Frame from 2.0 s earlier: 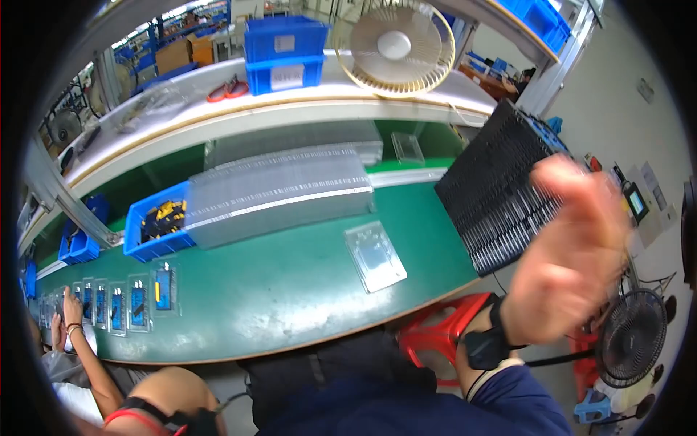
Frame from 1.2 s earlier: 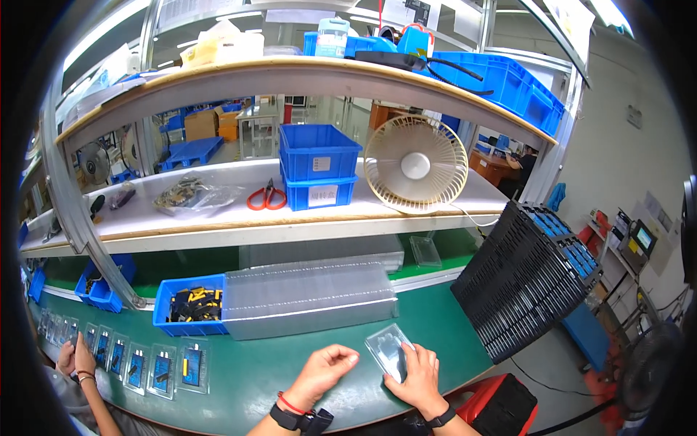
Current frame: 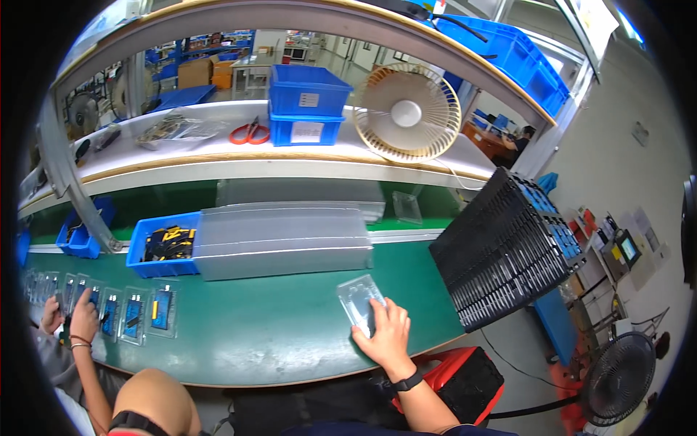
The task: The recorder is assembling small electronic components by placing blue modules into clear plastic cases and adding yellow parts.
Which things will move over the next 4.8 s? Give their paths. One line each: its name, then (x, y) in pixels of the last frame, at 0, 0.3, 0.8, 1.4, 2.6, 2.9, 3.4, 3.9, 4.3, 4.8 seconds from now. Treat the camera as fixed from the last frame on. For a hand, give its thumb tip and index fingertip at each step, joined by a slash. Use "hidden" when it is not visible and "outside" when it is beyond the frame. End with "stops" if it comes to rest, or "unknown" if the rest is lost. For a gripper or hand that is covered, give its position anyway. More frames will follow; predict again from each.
clear plastic case: (363, 304) (363, 305) (364, 304) (334, 303) stops
clear plastic case: hidden hidden hidden hidden hidden (379, 243) (398, 239) (399, 237) (409, 233) (284, 311)
right hand: (356, 329)/(375, 302) (356, 330)/(374, 302) (359, 332)/(380, 301) (332, 335)/(355, 302) (363, 231)/(372, 233) (384, 228)/(383, 239) (423, 242)/(416, 247) (392, 251)/(415, 231) (396, 257)/(421, 234) (281, 336)/(305, 297)

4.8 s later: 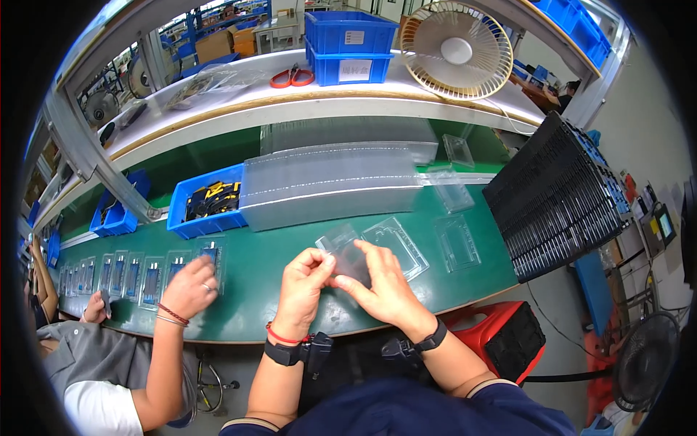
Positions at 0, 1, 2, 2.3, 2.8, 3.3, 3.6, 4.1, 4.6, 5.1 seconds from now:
clear plastic case: hidden hidden hidden hidden (484, 175) (488, 236) (475, 243) stops
clear plastic case: (344, 253) (296, 284) (272, 274) (263, 274) stops
left hand: (332, 258)/(331, 260) (272, 280)/(274, 284) (324, 311)/(309, 285) (330, 308)/(312, 283) (333, 306)/(315, 281) (303, 310)/(289, 287) (297, 314)/(285, 289) (300, 311)/(278, 286) (292, 308)/(276, 294) (292, 309)/(277, 297)
right hand: (337, 283)/(361, 241) (288, 294)/(308, 260) (443, 211)/(462, 199) (445, 199)/(460, 200) (486, 199)/(500, 169) (486, 255)/(492, 244) (472, 265)/(475, 253) (604, 224)/(612, 210) (609, 180)/(613, 186) (604, 181)/(610, 181)

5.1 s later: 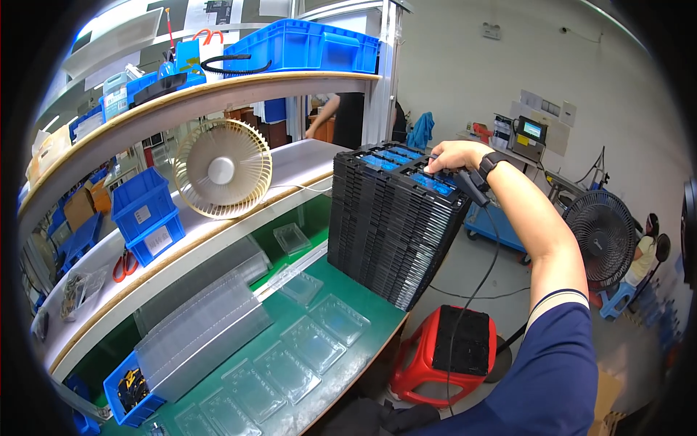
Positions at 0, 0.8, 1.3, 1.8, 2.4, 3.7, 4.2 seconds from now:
blue battery module: (433, 172) (240, 339) outside stops
blue battery module: hidden hidden (201, 418) (239, 413) (228, 420) stops
right hand: (426, 172)/(435, 163) (264, 318)/(255, 300) (211, 428)/(202, 402) (240, 405)/(230, 384) (346, 273)/(348, 249) (401, 137)/(402, 131) (376, 159)/(387, 152)

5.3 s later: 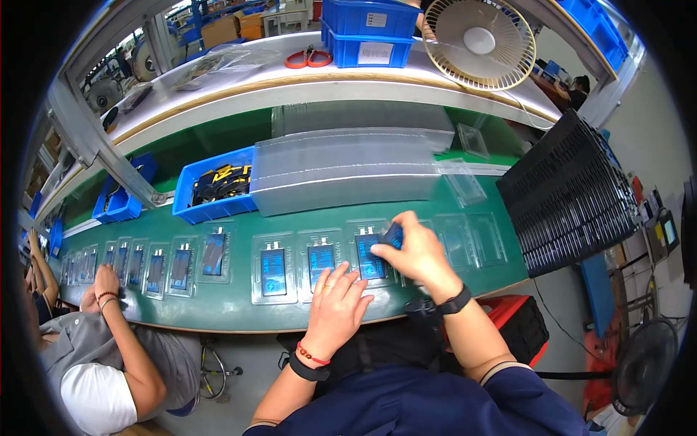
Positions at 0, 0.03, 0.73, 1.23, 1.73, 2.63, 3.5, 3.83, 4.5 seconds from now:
blue battery module: (393, 235) (401, 231) (411, 261) stops
blue battery module: hidden hidden hidden hidden hidden hidden (465, 237) (452, 254) (449, 254)
blue battery module: hidden hidden hidden hidden hidden hidden hidden (468, 238) (484, 236)
right hand: (380, 246)/(399, 223) (388, 241)/(407, 219) (464, 229)/(479, 221) (610, 119)/(618, 131) (590, 135)/(598, 139) (591, 134)/(598, 132) (463, 237)/(472, 229) (453, 252)/(468, 237) (477, 238)/(490, 225)

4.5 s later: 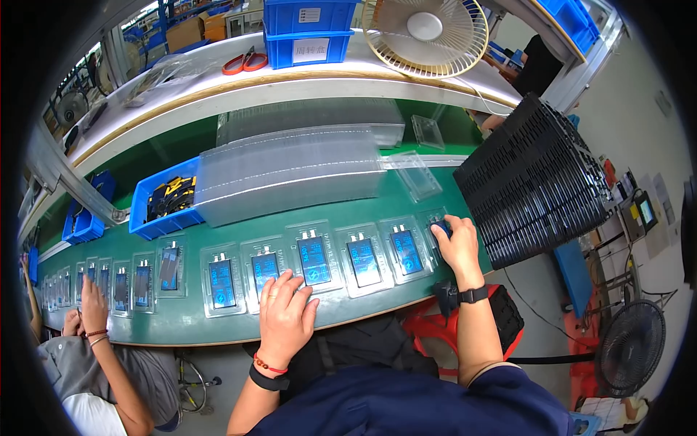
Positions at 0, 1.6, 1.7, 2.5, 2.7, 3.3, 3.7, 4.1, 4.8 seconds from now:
bunch of yellow and black strips: hidden hidden hidden (157, 186) (157, 193) (187, 247) (184, 283) (187, 295) (245, 280)
yellow and black strip: hidden hidden hidden hidden hidden hidden (200, 285) (220, 276) (218, 289)

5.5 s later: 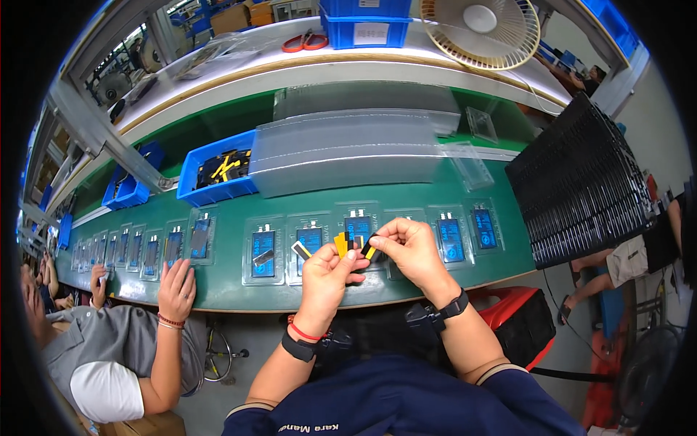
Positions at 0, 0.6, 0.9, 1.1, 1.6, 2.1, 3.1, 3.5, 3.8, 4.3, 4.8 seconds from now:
bunch of yellow and black strips: (342, 244) (360, 248) (387, 263) (382, 260) (359, 249) hidden hidden hidden hidden hidden hidden
yellow and black strip: (370, 249) (402, 242) stops
yellow and black strip: hidden hidden hidden hidden (443, 227) (484, 226) stops
black plastic tray: hidden hidden hidden hidden hidden (629, 160) (641, 140) (613, 323) (530, 335) stops
left hand: (353, 251)/(356, 245) (367, 257)/(372, 250) (390, 270)/(397, 264) (384, 268)/(391, 262) (356, 252)/(361, 250) (194, 160)/(189, 150) (325, 275)/(321, 261) (324, 272)/(314, 263) (321, 272)/(310, 259) (312, 267)/(310, 263) (321, 267)/(316, 266)
right hand: (372, 239)/(376, 238) (434, 232)/(442, 220) (398, 245)/(396, 242) (407, 241)/(406, 235) (456, 224)/(454, 223) (538, 217)/(546, 214) (651, 190)/(656, 192) (588, 308)/(595, 317) (501, 321)/(510, 327) (503, 317)/(512, 325) (506, 314)/(513, 320)

